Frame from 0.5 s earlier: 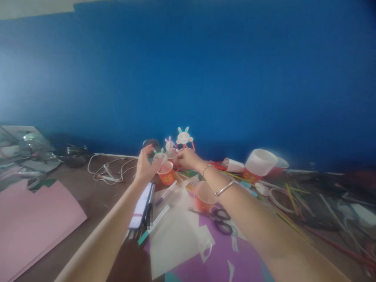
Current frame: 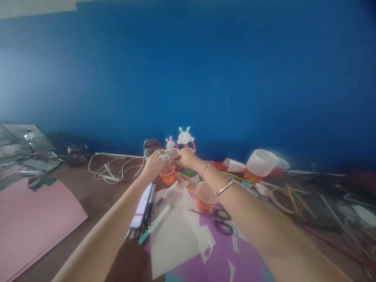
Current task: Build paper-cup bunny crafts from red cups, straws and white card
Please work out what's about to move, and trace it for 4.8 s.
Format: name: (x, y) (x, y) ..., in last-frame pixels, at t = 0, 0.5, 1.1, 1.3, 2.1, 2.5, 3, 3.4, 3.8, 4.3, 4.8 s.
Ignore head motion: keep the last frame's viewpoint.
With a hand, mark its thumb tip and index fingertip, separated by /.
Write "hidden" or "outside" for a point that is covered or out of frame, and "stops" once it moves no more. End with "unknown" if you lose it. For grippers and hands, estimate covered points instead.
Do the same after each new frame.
left hand: (166, 161)/(164, 153) (169, 161)/(171, 152) (171, 163)/(173, 153) (169, 162)/(172, 151) (167, 162)/(167, 150) (169, 162)/(170, 149) (172, 165)/(169, 150) (173, 172)/(163, 149) (173, 171)/(165, 151) (174, 169)/(170, 153) (172, 168)/(166, 151)
right hand: (170, 164)/(175, 167) (174, 164)/(178, 166) (173, 163)/(177, 164) (173, 162)/(177, 165) (175, 162)/(174, 161) (175, 163)/(178, 165) (175, 161)/(178, 164) (175, 160)/(174, 158) (174, 160)/(173, 159) (176, 159)/(180, 163) (175, 159)/(173, 158)

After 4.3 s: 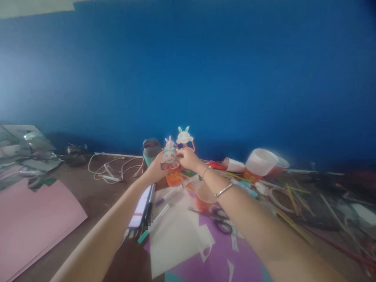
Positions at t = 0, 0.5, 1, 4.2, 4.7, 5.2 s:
left hand: (173, 169)/(169, 153) (171, 168)/(165, 151) (171, 169)/(169, 151) (158, 156)/(155, 150) (158, 154)/(162, 148) (158, 153)/(156, 143)
right hand: (175, 158)/(179, 163) (174, 158)/(172, 158) (175, 159)/(178, 162) unknown

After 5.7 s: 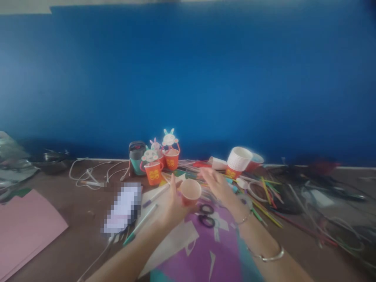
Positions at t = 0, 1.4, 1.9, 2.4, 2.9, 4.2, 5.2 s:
red paper cup: (190, 193) (175, 182) (170, 180) (169, 180) (170, 180) (163, 178) (163, 176)
black-handled scissors: (203, 214) (195, 209) (205, 212) (191, 217) (190, 220) (192, 227) (194, 228)
left hand: (199, 205)/(174, 174) (174, 181)/(175, 176) (167, 175)/(173, 173) (166, 175)/(174, 175) (166, 174)/(177, 177) (166, 173)/(169, 174) (159, 172)/(169, 171)
right hand: (202, 169)/(197, 171) (202, 213)/(194, 209) (202, 206)/(198, 204) (182, 211)/(188, 209) (180, 205)/(183, 212) (184, 214)/(183, 218) (202, 184)/(199, 186)

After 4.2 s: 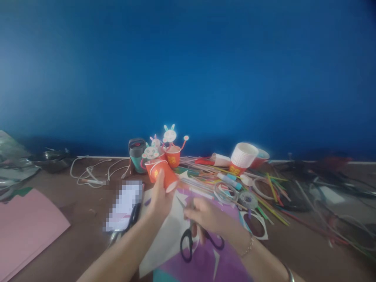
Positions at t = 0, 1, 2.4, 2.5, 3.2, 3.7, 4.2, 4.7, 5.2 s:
red paper cup: (164, 176) (164, 174) (158, 174) (157, 174) (171, 180) (174, 185) (175, 183) (160, 174) (180, 193)
black-handled scissors: (195, 228) (204, 222) stops
thin wooden stick: hidden (199, 171) (184, 203) (185, 205) (203, 225) (190, 203) (207, 229) hidden hidden
left hand: (167, 171)/(170, 172) (160, 169)/(171, 169) (159, 169)/(164, 170) (162, 171)/(166, 173) (167, 172)/(179, 179) (173, 180)/(182, 181) (171, 178)/(186, 184) (171, 174)/(163, 167) (188, 195)/(172, 176)
right hand: (186, 212)/(186, 217) (205, 181)/(202, 183) (182, 204)/(179, 212) (181, 200)/(179, 210) (182, 197)/(181, 210) (186, 201)/(183, 205) (184, 192)/(184, 206) (197, 201)/(197, 210) (215, 193)/(212, 191)

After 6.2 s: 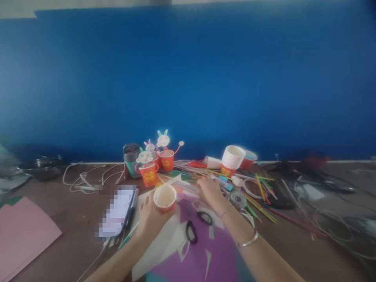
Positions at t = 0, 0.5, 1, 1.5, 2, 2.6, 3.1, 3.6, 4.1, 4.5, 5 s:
pale lilac straw: hidden hidden hidden hidden (191, 187) (207, 156) (183, 178) (182, 215) (190, 217) (184, 211) (183, 214)
orange straws: hidden hidden hidden hidden hidden hidden hidden (200, 166) (192, 170) (195, 166) (189, 189)
left hand: (171, 208)/(160, 192) (169, 205)/(154, 184) (169, 199)/(158, 181) (176, 179)/(175, 168) (169, 176)/(169, 168) (173, 176)/(175, 173) (160, 165)/(162, 167) (169, 174)/(173, 177) (175, 176)/(180, 174) (178, 173)/(180, 177) (186, 177)/(186, 186)
right hand: (199, 188)/(198, 189) (201, 187)/(200, 190) (195, 178)/(192, 181) (201, 179)/(198, 181) (197, 177)/(195, 177) (205, 158)/(206, 159) (203, 173)/(198, 174) (199, 163)/(196, 164) (190, 171)/(188, 171) (194, 164)/(193, 166) (183, 180)/(183, 172)

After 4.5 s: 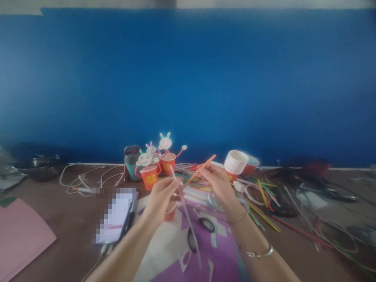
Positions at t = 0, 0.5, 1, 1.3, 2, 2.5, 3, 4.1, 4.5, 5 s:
pale lilac straw: (187, 218) (186, 221) (188, 220) (188, 221) (185, 216) (188, 218) (184, 211) (181, 226) (173, 215) (177, 218)
orange straws: (199, 171) (192, 194) (187, 194) (184, 193) (181, 190) (175, 180) (171, 186) (178, 194) (177, 199) (181, 204)
left hand: (182, 178)/(183, 182) (190, 183)/(189, 191) (181, 178)/(181, 181) (179, 178)/(179, 181) (174, 175)/(175, 177) (174, 175)/(175, 178) (169, 177)/(170, 180) (180, 178)/(182, 175) (187, 183)/(189, 186) (192, 188)/(195, 192)
right hand: (198, 169)/(197, 171) (186, 185)/(187, 177) (209, 177)/(207, 181) (208, 185)/(204, 185) (206, 182)/(205, 186) (193, 192)/(194, 196) (186, 206)/(191, 211) unknown

